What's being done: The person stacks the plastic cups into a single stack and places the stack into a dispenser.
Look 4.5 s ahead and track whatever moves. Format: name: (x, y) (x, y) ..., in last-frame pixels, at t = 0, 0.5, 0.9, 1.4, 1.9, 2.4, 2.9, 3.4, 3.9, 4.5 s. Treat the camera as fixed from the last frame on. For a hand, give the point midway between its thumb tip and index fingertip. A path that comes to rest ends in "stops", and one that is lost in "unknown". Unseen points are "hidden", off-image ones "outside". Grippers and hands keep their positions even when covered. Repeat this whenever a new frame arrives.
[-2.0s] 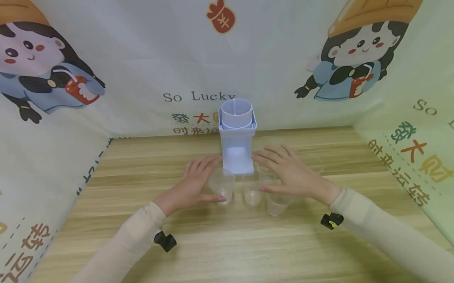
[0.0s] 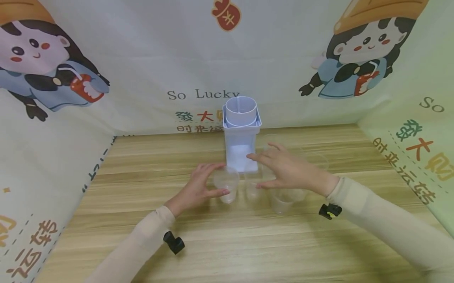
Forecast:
clear plastic cup: (258, 181) (259, 165) (251, 156) (232, 158) (228, 164) (227, 176) (227, 181) stops
right hand: (246, 169) (247, 156) (240, 147) (223, 148) (219, 153) (219, 163) (217, 169) (216, 171) (217, 171) (252, 167)

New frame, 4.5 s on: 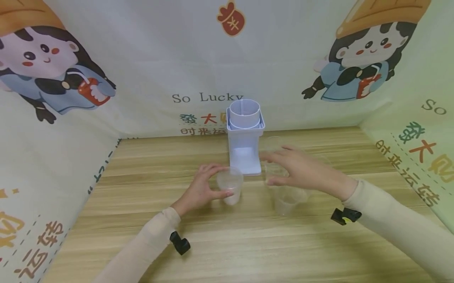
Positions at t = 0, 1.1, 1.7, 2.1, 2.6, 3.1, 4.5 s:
clear plastic cup: (287, 199) (288, 196) (283, 189) (277, 184) (269, 170) (253, 159) (231, 169)
right hand: (256, 169) (276, 188) (273, 182) (266, 176) (257, 163) (246, 151) (225, 162)

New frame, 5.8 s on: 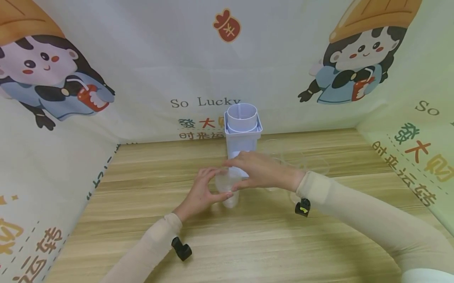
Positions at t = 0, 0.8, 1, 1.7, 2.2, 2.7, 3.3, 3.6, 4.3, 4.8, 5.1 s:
clear plastic cup: (275, 177) (275, 177) (275, 177) (275, 177) (277, 171) (275, 172) (274, 169) (272, 168) (270, 161) (254, 157) (241, 158)
right hand: (222, 174) (227, 170) (233, 163) (265, 159) (265, 163) (263, 165) (262, 160) (261, 159) (256, 153) (245, 149) (233, 150)

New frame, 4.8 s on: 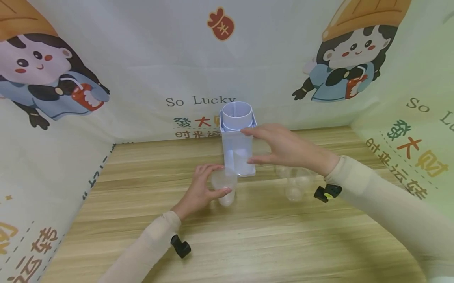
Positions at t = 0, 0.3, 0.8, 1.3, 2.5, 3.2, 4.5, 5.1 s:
clear plastic cup: (248, 154) (235, 156) (226, 167) (224, 177) (225, 184) stops
right hand: (240, 147) (229, 148) (219, 157) (218, 166) (218, 174) (228, 163) (274, 150) (274, 151)

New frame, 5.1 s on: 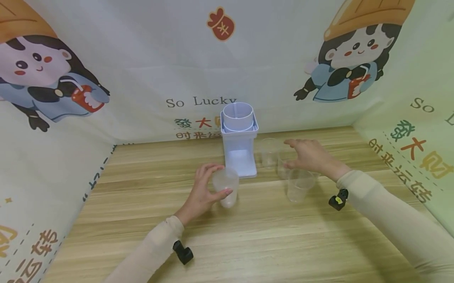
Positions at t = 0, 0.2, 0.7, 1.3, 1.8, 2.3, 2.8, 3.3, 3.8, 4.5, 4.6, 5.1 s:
clear plastic cup: (287, 164) (288, 164) (288, 162) (288, 157) (283, 153) (273, 153) (258, 152) (239, 155) (227, 160) (225, 172) (225, 174) (226, 179)
right hand: (275, 152) (275, 152) (277, 151) (277, 145) (271, 141) (262, 141) (249, 141) (230, 147) (220, 150) (216, 160) (216, 162) (215, 166)

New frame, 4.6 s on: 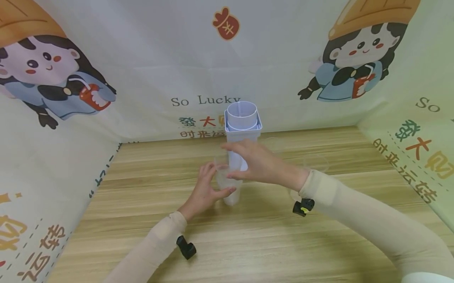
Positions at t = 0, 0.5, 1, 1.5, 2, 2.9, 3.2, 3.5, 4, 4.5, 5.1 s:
clear plastic cup: (228, 172) (229, 177) (230, 181) stops

